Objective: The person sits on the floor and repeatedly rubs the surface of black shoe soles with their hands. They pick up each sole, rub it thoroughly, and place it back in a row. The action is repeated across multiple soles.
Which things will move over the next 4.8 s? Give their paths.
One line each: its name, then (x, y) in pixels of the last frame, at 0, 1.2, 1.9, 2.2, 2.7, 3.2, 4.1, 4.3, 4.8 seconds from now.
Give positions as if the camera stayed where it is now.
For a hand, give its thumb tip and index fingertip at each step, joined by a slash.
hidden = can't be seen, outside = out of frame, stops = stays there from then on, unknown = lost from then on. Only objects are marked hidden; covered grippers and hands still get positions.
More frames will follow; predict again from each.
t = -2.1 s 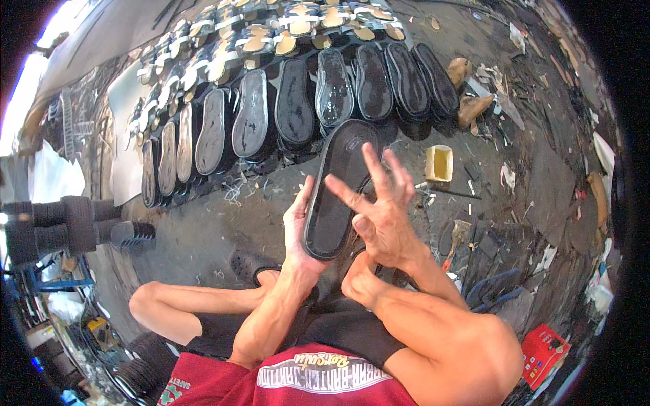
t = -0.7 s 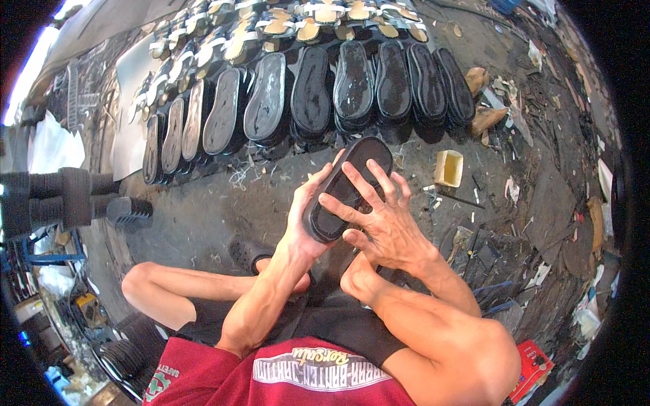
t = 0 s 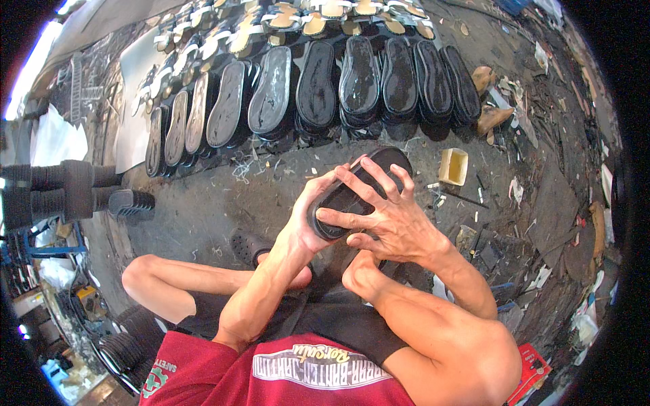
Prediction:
black shoe sole: (360, 193) (335, 205) (337, 229) (326, 241) (319, 246) (317, 232) (315, 204) (334, 192) (340, 182)
left hand: (321, 175)/(351, 164) (290, 170)/(314, 132) (306, 158)/(343, 144) (312, 163)/(351, 161) (311, 167)/(350, 172) (307, 152)/(351, 146) (292, 189)/(328, 184) (307, 176)/(349, 172) (306, 172)/(342, 166)
right hand: (344, 244)/(323, 217) (327, 215)/(329, 153) unknown

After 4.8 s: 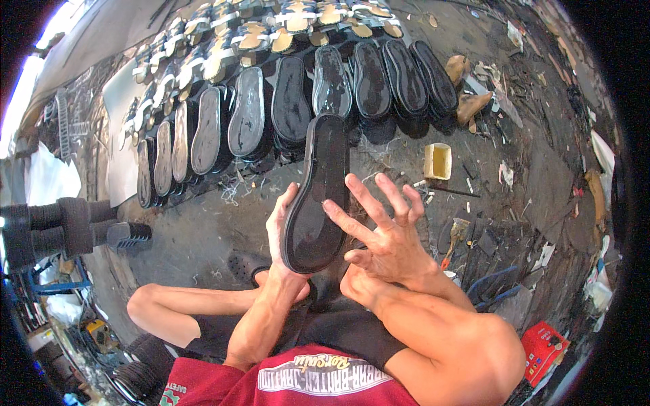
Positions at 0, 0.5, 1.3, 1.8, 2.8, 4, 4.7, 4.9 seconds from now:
black shoe sole: (319, 195) (324, 208) (324, 203) (333, 203) (282, 137) (286, 96) stops
left hand: (285, 190)/(318, 179) (298, 192)/(328, 187) (297, 188)/(328, 182) (304, 187)/(326, 183) (262, 128)/(277, 114) (146, 321)/(154, 308) (207, 298)/(216, 298) (208, 292)/(218, 293)
right hand: (346, 249)/(333, 201) (346, 216)/(332, 179) (325, 255)/(306, 221) (333, 280)/(304, 253) (416, 176)/(403, 153) (387, 198)/(399, 179) (382, 205)/(396, 183) (385, 209)/(401, 188)

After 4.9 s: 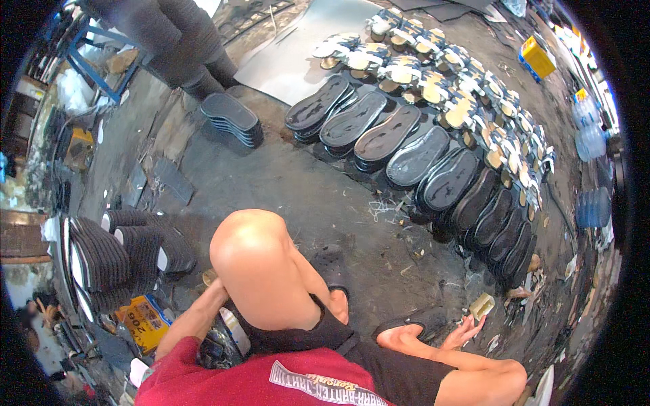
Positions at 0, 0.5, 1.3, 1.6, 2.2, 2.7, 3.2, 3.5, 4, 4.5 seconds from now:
black shoe sole: (230, 111) (226, 111) (271, 204) (258, 198) (354, 249) (481, 309) (511, 325) (511, 326) (496, 326) (495, 327)
small stack of black soles: (234, 121) (231, 123) (271, 213) (274, 212) (291, 227) stops
left hand: (245, 238)/(245, 242) (227, 111)/(236, 126) (256, 223)/(255, 222) (243, 193)/(235, 189) unknown
right hand: (446, 312)/(459, 306) (445, 310)/(459, 305) (448, 317)/(463, 311) (459, 322)/(476, 318) (476, 305)/(481, 301) (491, 329)/(480, 314) (480, 315)/(499, 285) (478, 312)/(499, 280) (473, 304)/(498, 275) (471, 300)/(493, 273)

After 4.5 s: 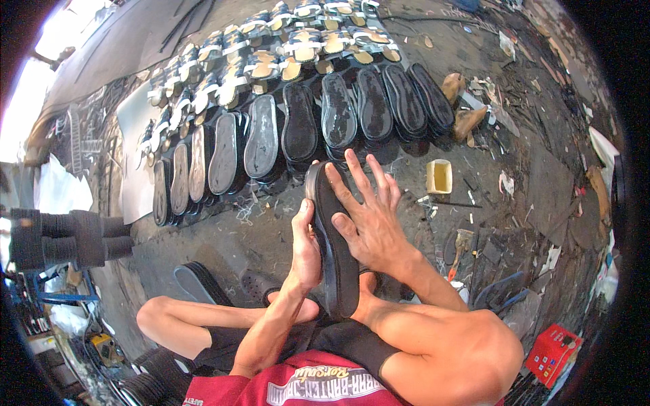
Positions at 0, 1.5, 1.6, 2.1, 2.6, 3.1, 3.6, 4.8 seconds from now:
black shoe sole: (333, 240) (323, 251) (320, 253) (314, 253) (314, 252) (311, 228) (305, 237) (321, 208)
left hand: (297, 197)/(327, 182) (297, 194)/(337, 195) (296, 194)/(336, 197) (297, 193)/(338, 200) (294, 191)/(330, 187) (272, 180)/(327, 177) (281, 226)/(315, 217) (292, 209)/(314, 197)
right hand: (331, 219)/(330, 169) (339, 223)/(322, 187) (338, 230)/(322, 192) (338, 246)/(317, 211) (336, 259)/(314, 228) (327, 300)/(298, 275) (450, 180)/(444, 175) (358, 252)/(334, 207)

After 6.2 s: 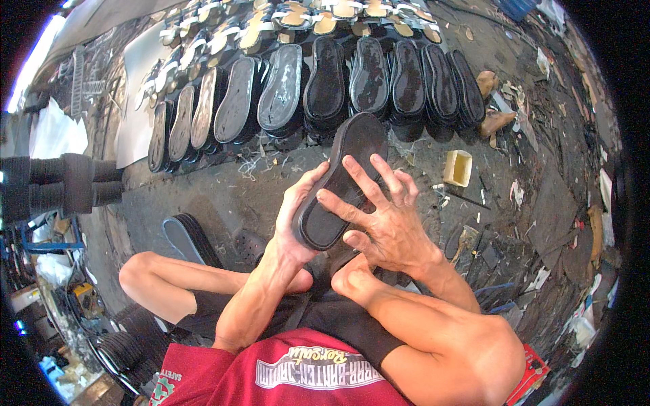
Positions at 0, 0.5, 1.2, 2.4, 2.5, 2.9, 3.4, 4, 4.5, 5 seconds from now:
black shoe sole: (340, 181) (346, 188) (356, 185) (331, 230) (327, 232) (320, 236) (317, 216) (312, 196) (333, 194) (340, 192)
left hand: (311, 167)/(340, 162) (322, 187)/(335, 162) (292, 179)/(331, 142) (305, 157)/(340, 138) (303, 157)/(339, 142) (301, 157)/(339, 156) (293, 144)/(331, 129) (285, 175)/(323, 172) (300, 178)/(346, 175) (302, 172)/(340, 165)
right hand: (337, 241)/(322, 200) (333, 252)/(311, 222) (346, 221)/(379, 137) (336, 206)/(325, 156) (339, 207)/(327, 158) (342, 217)/(325, 172) (334, 263)/(311, 217) (463, 173)/(463, 160) (490, 184)/(461, 162) (357, 233)/(353, 187)

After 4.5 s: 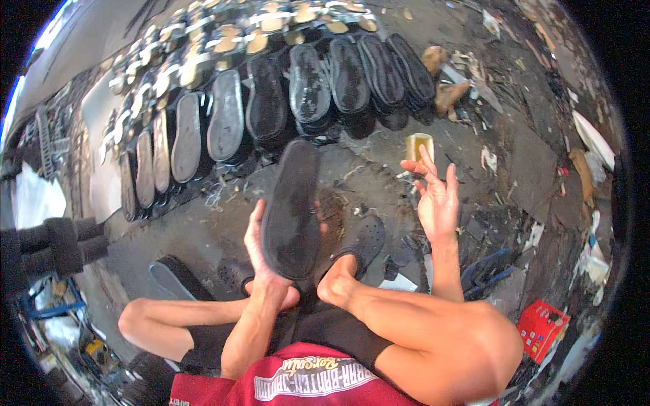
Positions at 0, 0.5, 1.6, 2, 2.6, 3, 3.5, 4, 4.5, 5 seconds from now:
black shoe sole: (291, 211) (295, 209) (293, 220) (294, 219) (295, 224) (286, 214) (288, 207) (238, 199) (226, 117) (226, 117)
left hand: (257, 203)/(300, 190) (255, 198)/(289, 183) (260, 203)/(289, 192) (261, 201)/(291, 189) (291, 241)/(278, 192) (250, 187)/(283, 179) (251, 192)/(288, 184) (215, 203)/(230, 186) (171, 180)/(158, 170) (177, 275)/(173, 290)
right hand: (453, 162)/(420, 146) (314, 248)/(305, 201) (297, 250)/(277, 213) (295, 267)/(271, 233) (296, 287)/(265, 267) (309, 276)/(279, 244) (295, 257)/(278, 223) (359, 204)/(371, 174) (370, 208)/(386, 182) (429, 166)/(440, 151)

